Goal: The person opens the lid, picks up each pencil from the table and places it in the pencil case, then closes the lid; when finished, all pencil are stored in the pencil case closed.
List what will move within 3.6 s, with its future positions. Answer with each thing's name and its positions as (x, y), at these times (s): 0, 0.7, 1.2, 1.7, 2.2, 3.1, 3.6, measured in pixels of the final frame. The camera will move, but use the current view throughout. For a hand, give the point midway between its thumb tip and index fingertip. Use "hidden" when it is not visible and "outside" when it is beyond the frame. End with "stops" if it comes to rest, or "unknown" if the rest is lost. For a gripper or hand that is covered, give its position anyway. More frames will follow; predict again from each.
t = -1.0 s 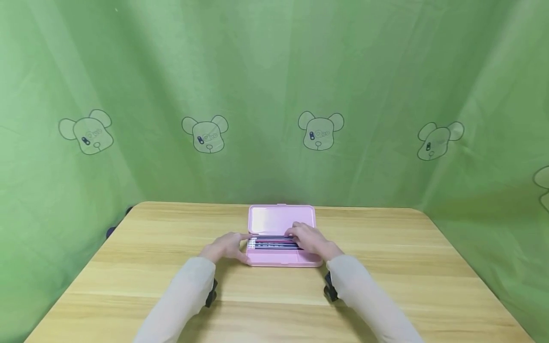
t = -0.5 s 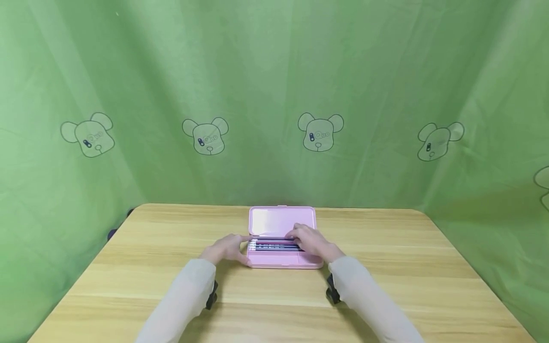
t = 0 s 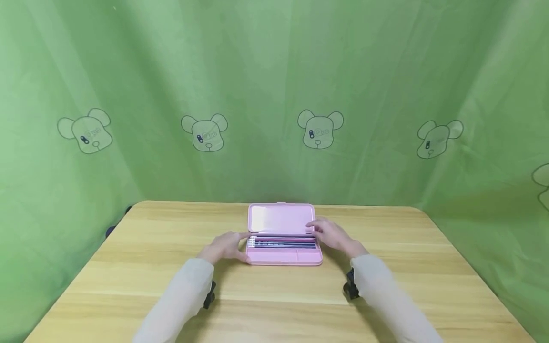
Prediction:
left hand: (266, 247) (266, 246) (265, 246) (264, 245) (265, 236) (267, 243) (266, 244)
right hand: (321, 229) (327, 222) (332, 217) (330, 218) (331, 238) (327, 245) (327, 246)

